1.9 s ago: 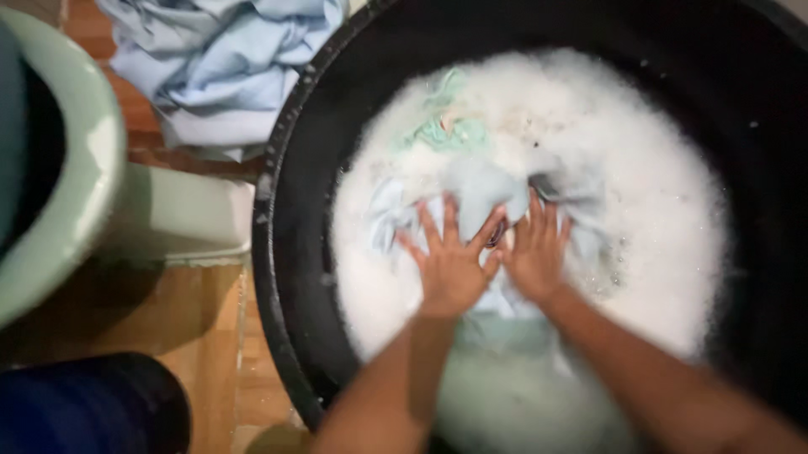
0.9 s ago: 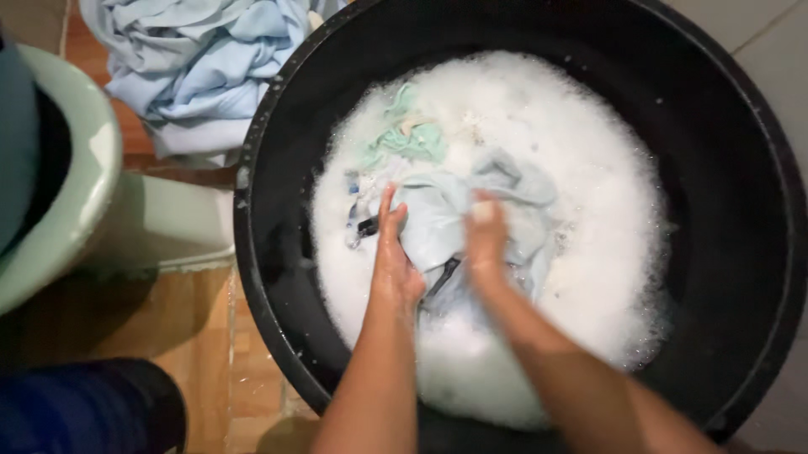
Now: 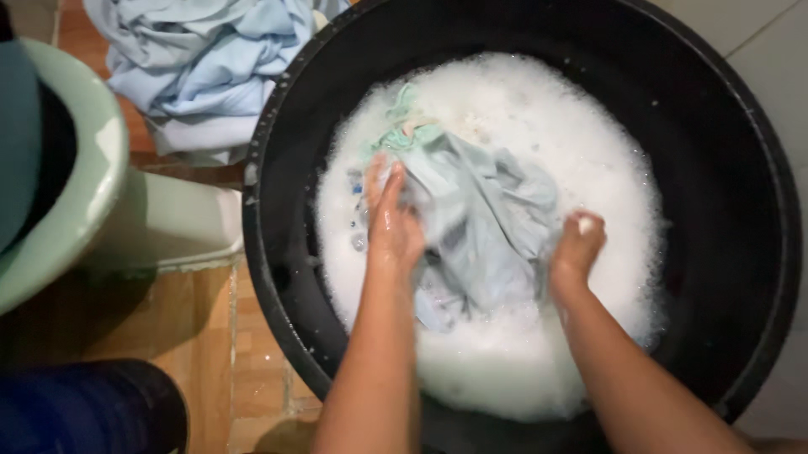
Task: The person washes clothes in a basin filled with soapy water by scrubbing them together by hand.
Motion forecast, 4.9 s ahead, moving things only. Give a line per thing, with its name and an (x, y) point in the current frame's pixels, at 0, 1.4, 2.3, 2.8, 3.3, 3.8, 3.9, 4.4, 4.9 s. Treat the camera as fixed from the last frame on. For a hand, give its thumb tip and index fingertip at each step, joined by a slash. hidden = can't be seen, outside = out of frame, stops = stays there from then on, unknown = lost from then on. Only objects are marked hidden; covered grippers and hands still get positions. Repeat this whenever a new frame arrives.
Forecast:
light blue shirt with dark collar band: (477, 230) (491, 251) (465, 275) (485, 260) (471, 256) (483, 263) (487, 275) (464, 263) (481, 255)
cream soap bar: (585, 226) hidden (504, 171) (410, 172) stops
left hand: (402, 177)/(388, 162) (487, 219)/(491, 205) (455, 239)/(456, 220) (510, 206)/(512, 204) (449, 199)/(461, 194) (488, 208)/(489, 198) (501, 226)/(480, 190) (403, 197)/(409, 191) (437, 193)/(457, 200)
right hand: (565, 218)/(569, 218) (527, 223)/(520, 207) (490, 172)/(505, 159) (510, 241)/(508, 200) (434, 247)/(439, 230) (533, 190)/(526, 194) (503, 217)/(517, 204) (487, 229)/(486, 197) (433, 236)/(448, 245)

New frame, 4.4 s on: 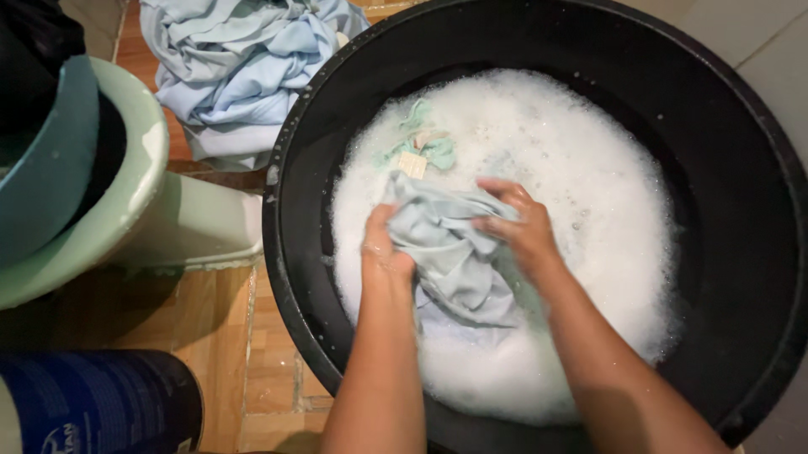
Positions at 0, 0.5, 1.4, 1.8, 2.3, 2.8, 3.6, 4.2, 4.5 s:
light blue shirt with dark collar band: (457, 259) (473, 250) (455, 255) (482, 276) (475, 280) (460, 264) (477, 266) (456, 264) (456, 265)
left hand: (402, 200)/(408, 195) (434, 195)/(453, 202) (397, 205)/(405, 198) (443, 213)/(458, 215) (500, 232)/(475, 191) (407, 215)/(401, 205) (403, 179)/(386, 178) (461, 202)/(469, 212) (479, 243)/(477, 237)
right hand: (479, 226)/(479, 197) (428, 232)/(443, 242) (467, 225)/(464, 203) (459, 211)/(464, 224) (479, 194)/(474, 191) (468, 218)/(467, 200) (543, 184)/(528, 197) (470, 219)/(473, 188) (471, 221)/(471, 188)

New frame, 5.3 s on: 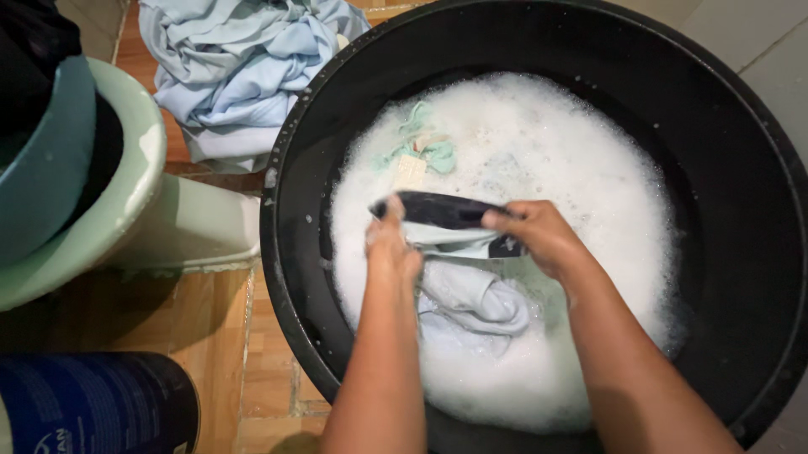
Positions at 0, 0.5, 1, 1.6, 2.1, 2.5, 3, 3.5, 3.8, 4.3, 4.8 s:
light blue shirt with dark collar band: (462, 275) (471, 262) (462, 267) (475, 257) (480, 270) (469, 249) (475, 249) (500, 264) (514, 261) (500, 251) (526, 276)
left hand: (399, 200)/(396, 198) (435, 206)/(463, 211) (501, 183)/(478, 177) (412, 200)/(431, 198) (454, 183)/(460, 188) (436, 138)/(438, 131) (431, 204)/(428, 194) (458, 191)/(468, 185) (442, 247)/(423, 221) (419, 203)/(399, 189) (445, 259)/(432, 250)
right hand: (482, 218)/(481, 221) (475, 202)/(476, 221) (520, 170)/(482, 171) (399, 242)/(399, 212) (470, 196)/(476, 200) (440, 227)/(434, 212) (407, 223)/(415, 204) (539, 186)/(560, 173) (463, 274)/(457, 221) (593, 216)/(597, 184) (507, 273)/(514, 262)

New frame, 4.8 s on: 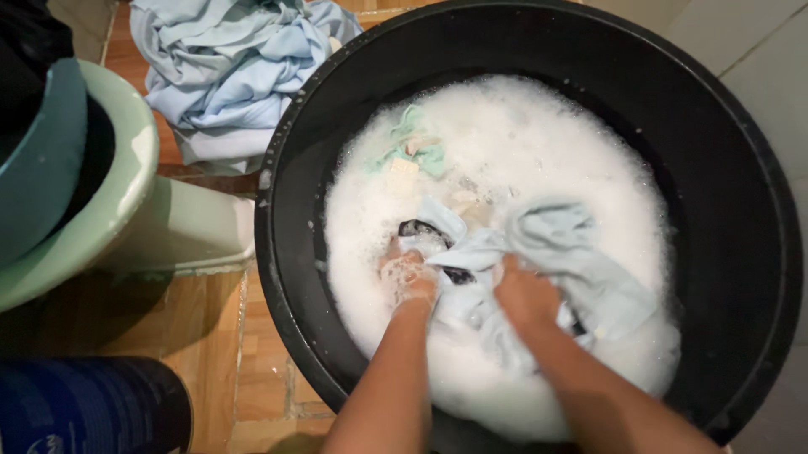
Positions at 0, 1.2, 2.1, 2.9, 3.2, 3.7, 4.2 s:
light blue shirt with dark collar band: (518, 277) (498, 279) (461, 266) (500, 286) (475, 270) (473, 273) (516, 270)
left hand: (437, 262)/(424, 253) (416, 214)/(412, 212) (379, 200)/(388, 189) (478, 220)/(466, 223) (384, 198)/(380, 180) (406, 200)/(407, 204) (428, 211)/(440, 201)
right hand: (498, 275)/(506, 264) (563, 219)/(567, 178) (482, 228)/(492, 197) (512, 184)/(522, 201) (530, 193)/(533, 206) (478, 229)/(481, 176) (414, 233)/(409, 220)

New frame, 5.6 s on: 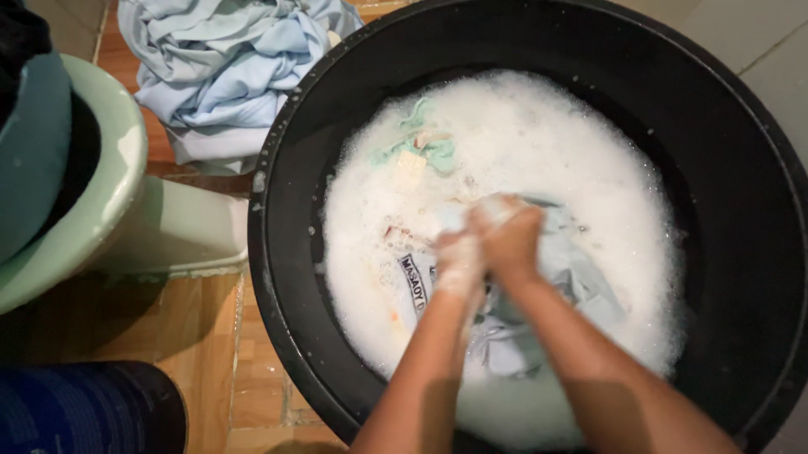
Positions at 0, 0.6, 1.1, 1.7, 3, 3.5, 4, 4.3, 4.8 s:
light blue shirt with dark collar band: (511, 284) (513, 285) (519, 296) (492, 293) (543, 235) (518, 261) (508, 246) (502, 260) (556, 268)
left hand: (481, 226)/(486, 236) (438, 269)/(435, 245) (423, 262)/(416, 261) (422, 231)/(424, 220) (446, 250)/(458, 221) (451, 267)/(444, 272) (431, 197)/(442, 211) (477, 143)/(481, 160) (504, 313)/(494, 298)
right hand: (474, 215)/(482, 214) (489, 261)/(495, 227) (488, 287)/(488, 259) (438, 249)/(440, 228) (580, 135)/(582, 149) (532, 248)/(565, 273) (509, 264)/(526, 226) (513, 209)/(496, 187) (533, 238)/(526, 227)

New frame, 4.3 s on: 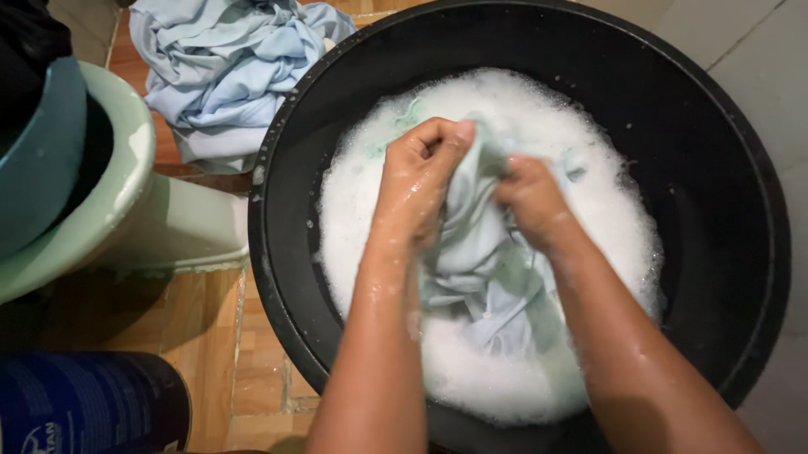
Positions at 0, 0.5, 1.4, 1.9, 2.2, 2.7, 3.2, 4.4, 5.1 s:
light blue shirt with dark collar band: (482, 237) (541, 253) (521, 248) (511, 241) (494, 252) (504, 248) (509, 238) (462, 253) (458, 257)
left hand: (454, 126)/(459, 142) (492, 297)/(483, 284) (443, 238)/(436, 233) (451, 258)/(438, 234) (417, 219)/(424, 213) (402, 245)/(394, 243) (380, 220)/(367, 218) (433, 210)/(441, 205) (433, 214)/(420, 228)
right hand: (494, 192)/(478, 173) (518, 225)/(512, 215) (462, 259)/(469, 256) (558, 121)/(550, 155) (491, 228)/(492, 240) (496, 265)/(504, 222) (446, 291)/(437, 278) (489, 246)/(469, 236) (530, 212)/(543, 212)

